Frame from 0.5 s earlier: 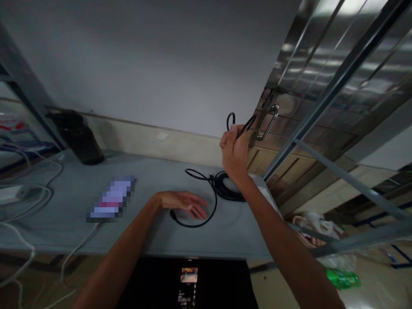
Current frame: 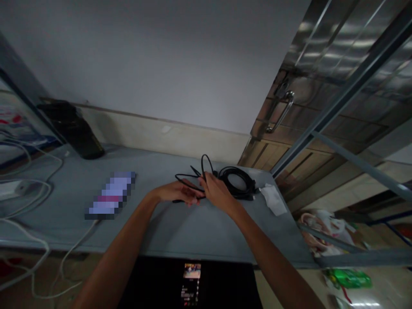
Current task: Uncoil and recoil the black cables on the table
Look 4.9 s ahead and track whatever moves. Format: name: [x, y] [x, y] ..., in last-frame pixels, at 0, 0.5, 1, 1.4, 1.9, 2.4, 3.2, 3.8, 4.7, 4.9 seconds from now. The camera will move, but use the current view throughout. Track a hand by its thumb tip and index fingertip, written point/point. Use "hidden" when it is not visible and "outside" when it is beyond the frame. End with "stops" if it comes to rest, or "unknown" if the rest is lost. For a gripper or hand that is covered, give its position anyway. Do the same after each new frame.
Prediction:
black cable: [196, 179] [202, 172] [204, 171] [202, 176] [202, 176] [198, 175] [195, 175] [190, 177] [184, 176] [185, 175]
left hand: [197, 205]/[203, 201] [197, 183]/[196, 182] [198, 178]/[192, 165] [193, 169]/[195, 168] [192, 170]/[195, 170] [183, 167]/[186, 166] [174, 158]/[174, 157] [183, 173]/[184, 164] [175, 171]/[178, 164] [175, 170]/[179, 164]
right hand: [200, 180]/[199, 180] [194, 188]/[199, 185] [198, 185]/[201, 185] [192, 193]/[198, 192] [192, 192]/[198, 192] [195, 189]/[199, 189] [196, 188]/[200, 176] [193, 196]/[192, 184] [200, 185]/[198, 177] [201, 185]/[198, 178]

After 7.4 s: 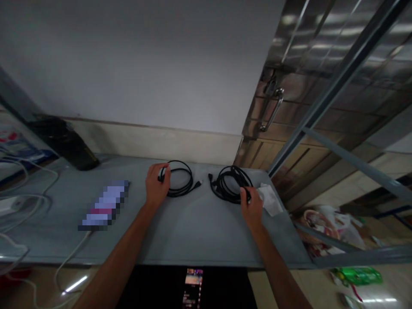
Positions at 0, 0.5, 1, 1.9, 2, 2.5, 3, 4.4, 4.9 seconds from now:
black cable: [234, 182] [245, 168] [256, 168] [295, 166] [311, 153] [326, 142] [210, 249] hidden [141, 244]
black cable: hidden hidden hidden [228, 191] [228, 191] [228, 191] [228, 191] [232, 185] [236, 179]
left hand: [169, 169]/[169, 166] [179, 174]/[179, 172] [220, 195]/[219, 182] [217, 209]/[216, 199] [218, 211]/[219, 203] [224, 230]/[223, 202] [219, 233]/[213, 196] unknown
right hand: [241, 190]/[241, 190] [261, 153]/[260, 163] unknown

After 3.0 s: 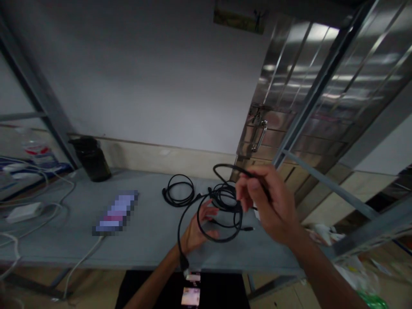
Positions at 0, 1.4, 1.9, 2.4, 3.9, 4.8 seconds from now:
black cable: [218, 215] hidden [157, 238] [161, 245] [205, 220] [204, 221]
black cable: [225, 197] [229, 196] [232, 189] [229, 194] stops
right hand: [247, 184]/[242, 180] [246, 195]/[242, 196] [258, 176]/[255, 180] [240, 189]/[242, 185] [223, 210]/[217, 222] [220, 213]/[215, 220]

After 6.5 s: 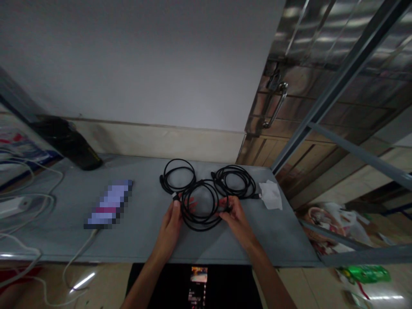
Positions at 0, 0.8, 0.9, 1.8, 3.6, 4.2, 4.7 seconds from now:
black cable: [202, 204] [201, 200] [201, 201] [201, 200] [142, 195] [177, 173] [179, 177]
right hand: [218, 211]/[223, 202] [212, 217]/[219, 216] [214, 214]/[222, 215] [238, 186]/[247, 185] [200, 230]/[197, 218] [201, 227]/[198, 218] [201, 226]/[199, 217]

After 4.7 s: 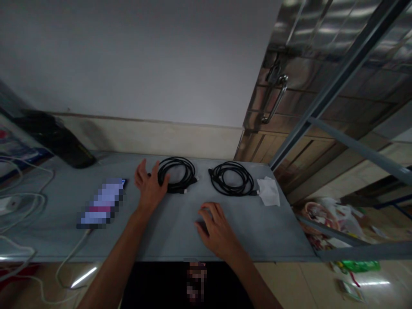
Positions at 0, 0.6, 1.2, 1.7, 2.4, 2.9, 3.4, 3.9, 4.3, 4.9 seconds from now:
black cable: [232, 179] [232, 179] [232, 179] [232, 179] [244, 175] [260, 154] [224, 150] hidden [179, 203] [168, 231]
left hand: [169, 175]/[160, 163] [184, 189]/[180, 183] [185, 188]/[181, 181] [183, 183]/[180, 177] [176, 177]/[176, 175] [183, 188]/[182, 180] [194, 202]/[194, 199] [193, 198]/[192, 199] [107, 215]/[159, 196] [142, 228]/[146, 222]
right hand: [198, 224]/[196, 216] [198, 225]/[197, 217] [217, 204]/[218, 191] [232, 195]/[233, 192] [249, 186]/[251, 188] [292, 157]/[289, 174] [248, 158]/[250, 176] unknown

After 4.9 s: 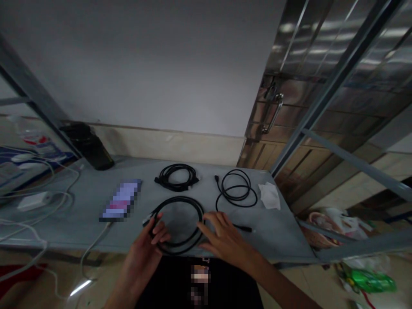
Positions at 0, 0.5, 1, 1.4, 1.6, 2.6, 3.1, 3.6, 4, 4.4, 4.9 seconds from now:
black cable: [178, 225] [176, 224] [185, 225] [199, 233] [203, 234] [211, 221] [214, 233] [185, 224] [185, 225] [189, 223] [194, 211]
black cable: [236, 191] [238, 183] [234, 180] stops
left hand: [157, 220]/[161, 214] [155, 221]/[156, 220] [165, 222]/[168, 223] [183, 216]/[187, 222] [187, 214]/[190, 224] [137, 205]/[142, 204] [131, 206]/[137, 205] [182, 204]/[187, 203] [179, 204]/[183, 203] [173, 200]/[179, 199] [200, 182]/[197, 187]
right hand: [200, 246]/[198, 224] [244, 199]/[236, 196] [206, 207]/[205, 189] [189, 211]/[185, 207] [194, 213]/[187, 205] [310, 177]/[318, 174] [334, 170]/[343, 170] [187, 196]/[190, 192] [185, 199]/[184, 195] [189, 193]/[188, 190] [199, 182]/[193, 179]

